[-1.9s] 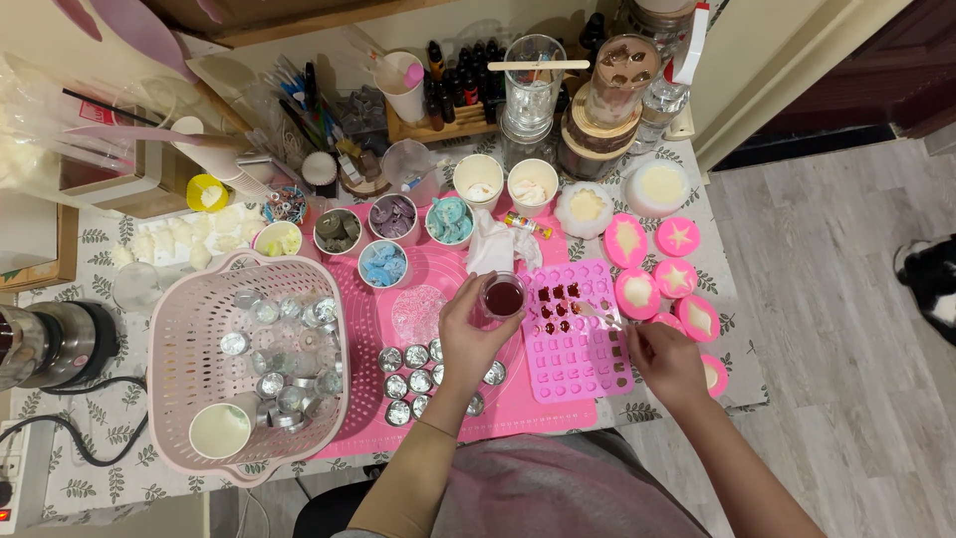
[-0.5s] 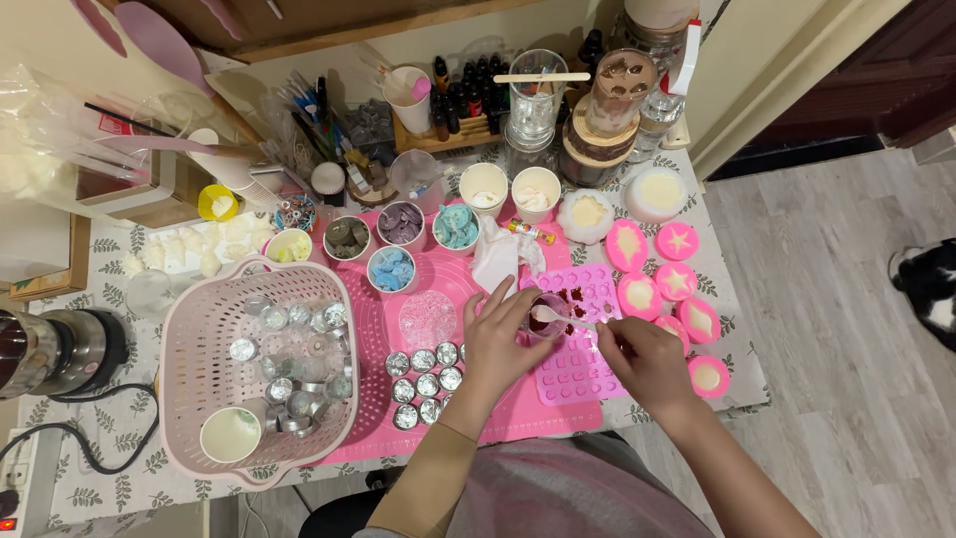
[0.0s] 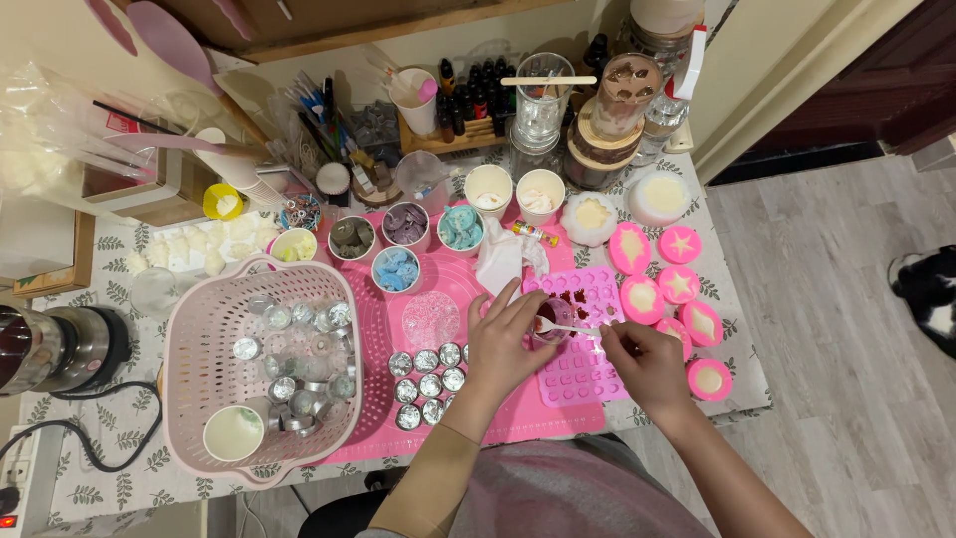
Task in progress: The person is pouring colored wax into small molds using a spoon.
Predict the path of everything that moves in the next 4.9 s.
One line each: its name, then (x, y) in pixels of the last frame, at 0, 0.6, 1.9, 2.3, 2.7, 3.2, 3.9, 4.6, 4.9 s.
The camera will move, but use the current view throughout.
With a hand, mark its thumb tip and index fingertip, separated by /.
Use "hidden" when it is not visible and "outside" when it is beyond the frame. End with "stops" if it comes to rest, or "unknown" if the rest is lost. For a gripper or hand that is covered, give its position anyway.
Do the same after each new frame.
small clear cup of red wax: (553, 320) (517, 311) (513, 308) (514, 308) (517, 308) (537, 313) (556, 318) (552, 315) (550, 310)
small white plastic spoon: (568, 327) (603, 316) (615, 322) (615, 321) (619, 319) (605, 310) (572, 323) (578, 321) (601, 316)
left hand: (559, 341)/(544, 296) (532, 331)/(510, 292) (531, 327)/(505, 285) (531, 327)/(505, 286) (532, 327)/(507, 286) (551, 335)/(531, 290) (563, 340)/(549, 295) (565, 337)/(545, 293) (566, 332)/(543, 289)
right hand: (604, 332)/(605, 341) (656, 327)/(647, 339) (648, 331)/(652, 338) (642, 335)/(646, 337) (651, 333)/(649, 344) (662, 326)/(653, 338) (595, 330)/(600, 329) (628, 323)/(621, 339) (654, 321)/(645, 336)

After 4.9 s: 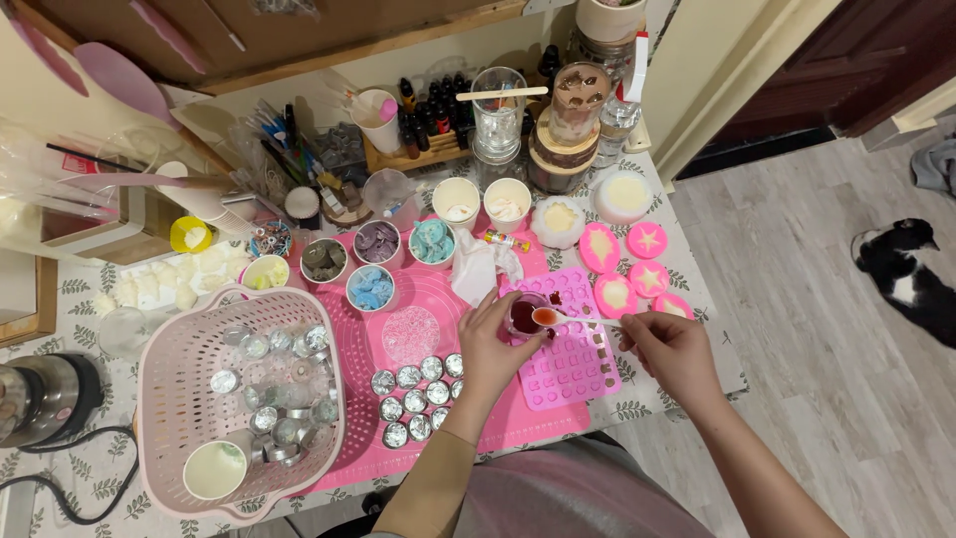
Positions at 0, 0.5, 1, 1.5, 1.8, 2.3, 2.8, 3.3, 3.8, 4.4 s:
small clear cup of red wax: (527, 317) (513, 314) (504, 314) (501, 314) (503, 315) (506, 316) (505, 316) (529, 316) (530, 318) (515, 309)
small white plastic spoon: (577, 318) (603, 312) (606, 319) (605, 322) (602, 319) (596, 321) (606, 315) (555, 315) (547, 320) (564, 311)
left hand: (544, 336)/(519, 296) (529, 333)/(503, 294) (519, 332)/(493, 293) (516, 332)/(489, 293) (519, 335)/(493, 296) (522, 337)/(497, 296) (523, 334)/(499, 294) (543, 334)/(522, 297) (539, 337)/(522, 295) (532, 330)/(507, 291)
right hand: (627, 319)/(620, 335) (650, 317)/(644, 338) (645, 324)/(640, 341) (640, 325)/(639, 336) (635, 323)/(638, 329) (617, 336)/(623, 331) (639, 324)/(640, 331) (598, 324)/(600, 325) (579, 318)/(579, 332) (612, 312)/(608, 326)

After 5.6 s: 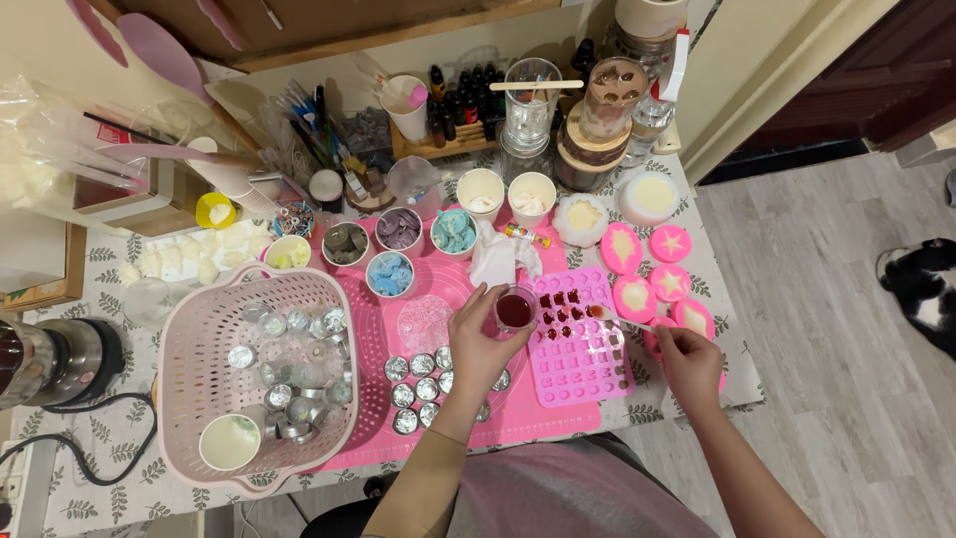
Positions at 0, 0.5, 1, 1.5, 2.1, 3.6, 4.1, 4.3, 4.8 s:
small clear cup of red wax: (514, 311) (515, 311) (517, 312) (526, 314) (548, 318) (530, 303) (523, 309) stops
small white plastic spoon: (621, 318) (620, 317) (621, 319) (622, 308) (570, 318) (619, 305) (631, 314) stops
left hand: (531, 329)/(505, 288) (531, 331)/(506, 289) (533, 330)/(507, 290) (542, 334)/(518, 294) (557, 338)/(542, 295) (548, 323)/(521, 282) (537, 327)/(514, 286) stops
right hand: (658, 328)/(654, 340) (656, 326)/(656, 331) (657, 325)/(652, 339) (668, 319)/(659, 335) (602, 330)/(606, 330) (671, 316)/(660, 331) (673, 326)/(666, 337) stops

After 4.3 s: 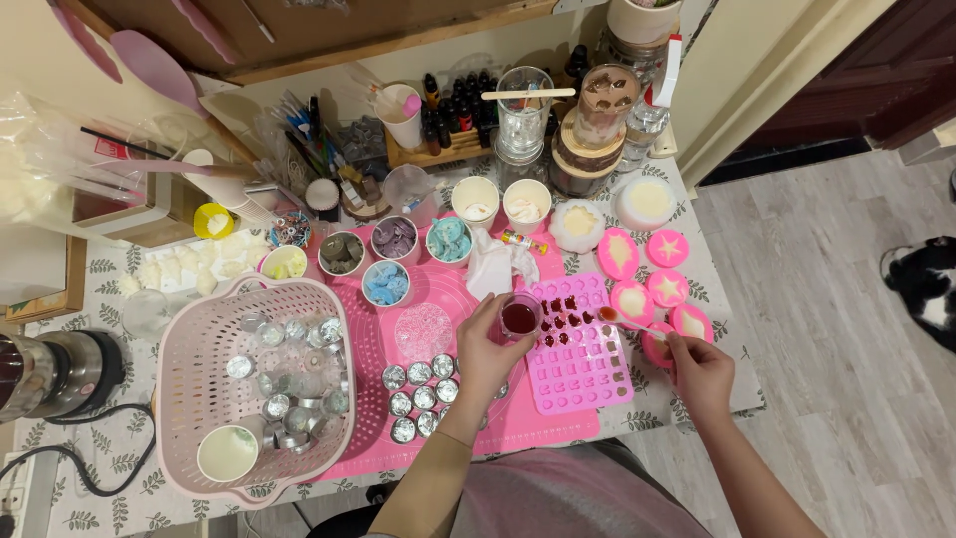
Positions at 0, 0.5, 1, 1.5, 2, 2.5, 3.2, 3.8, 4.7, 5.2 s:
small clear cup of red wax: (520, 318) (517, 319) (518, 319) (520, 320) (524, 319) (547, 327) (546, 326) (516, 323) stops
small white plastic spoon: (633, 323) (632, 326) (631, 329) (628, 330) (660, 305) (572, 322) (569, 328) (602, 331) (615, 343) (611, 344)
left hand: (534, 335)/(510, 295) (532, 335)/(511, 296) (532, 336)/(508, 296) (534, 338)/(512, 298) (538, 339)/(514, 296) (560, 348)/(542, 303) (554, 347)/(539, 303) (536, 343)/(508, 302) stops
right hand: (673, 335)/(665, 347) (668, 336)/(664, 348) (656, 338)/(662, 338) (643, 344)/(652, 343) (707, 317)/(699, 326) (615, 332)/(617, 328) (614, 325)/(608, 336) (651, 333)/(644, 350) (655, 347)/(650, 357) (642, 347)/(646, 349)

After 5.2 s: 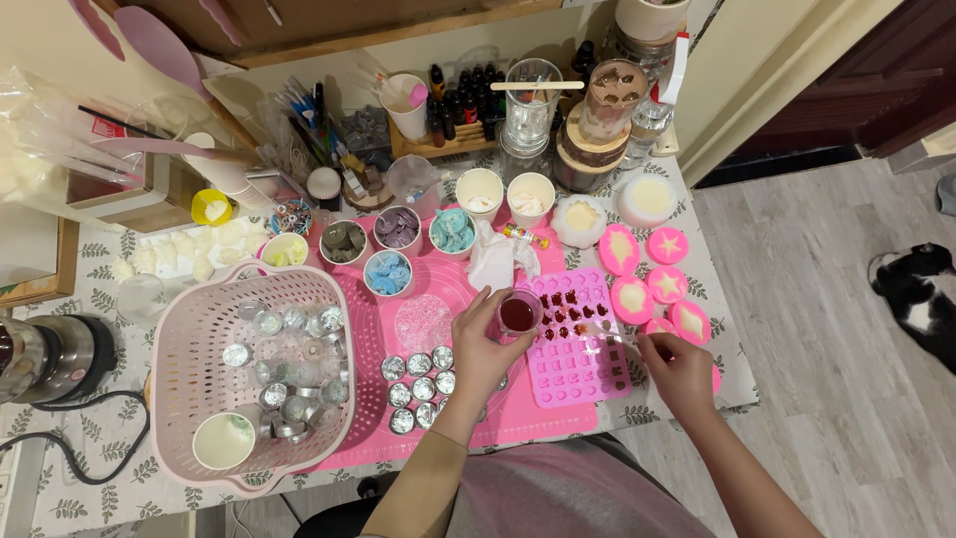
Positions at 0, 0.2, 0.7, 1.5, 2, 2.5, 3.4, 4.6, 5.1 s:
small clear cup of red wax: (518, 314) (520, 315) (521, 316) (545, 323) (550, 325) (534, 316) (506, 310) (512, 314) (517, 316)
small white plastic spoon: (609, 336) (606, 335) (605, 336) (567, 321) (565, 325) (589, 319) (623, 333) (619, 334) (625, 324)
left hand: (534, 335)/(509, 292) (535, 335)/(510, 292) (536, 337)/(511, 294) (557, 342)/(536, 298) (557, 343)/(544, 300) (546, 337)/(529, 295) (525, 327)/(499, 288) (529, 335)/(505, 291) (532, 338)/(511, 295)
right hand: (641, 340)/(644, 341) (631, 343)/(638, 344) (624, 350)/(633, 347) (609, 328)/(611, 328) (601, 321)/(597, 334) (643, 316)/(636, 334) (666, 337)/(658, 345) (634, 347)/(643, 344) (665, 336)/(669, 335)

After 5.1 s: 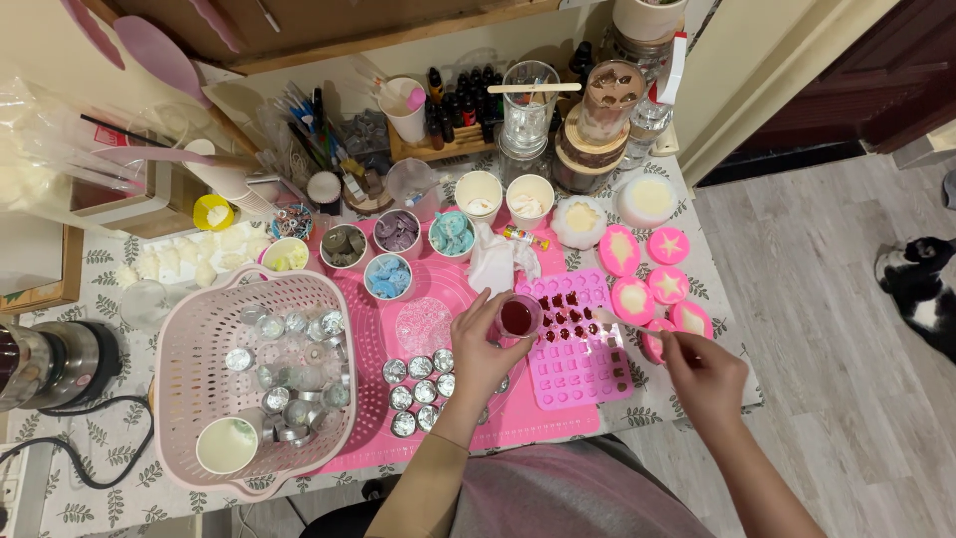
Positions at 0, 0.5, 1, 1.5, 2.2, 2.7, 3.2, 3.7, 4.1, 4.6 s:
small clear cup of red wax: (517, 317) (543, 324) (550, 329) (533, 321) (492, 317) (486, 318) (486, 322) (489, 322) (495, 321) (509, 325)
small white plastic spoon: (626, 324) (572, 322) (564, 330) (560, 322) (577, 334) (574, 340) (568, 338) (560, 342) (564, 339) (546, 322)
left hand: (532, 339)/(511, 296) (559, 344)/(538, 298) (558, 345)/(545, 305) (544, 343)/(526, 299) (511, 335)/(480, 295) (504, 338)/(473, 297) (505, 341)/(474, 299) (506, 342)/(477, 299) (510, 340)/(482, 299) (522, 345)/(501, 302)
right hand: (666, 335)/(670, 334) (618, 331)/(620, 327) (595, 329)/(595, 339) (610, 317)/(606, 339) (622, 333)/(615, 341) (612, 336)/(608, 344) (601, 337)/(601, 336) (579, 352)/(586, 350) (588, 352)/(592, 349) (586, 329)/(588, 328)

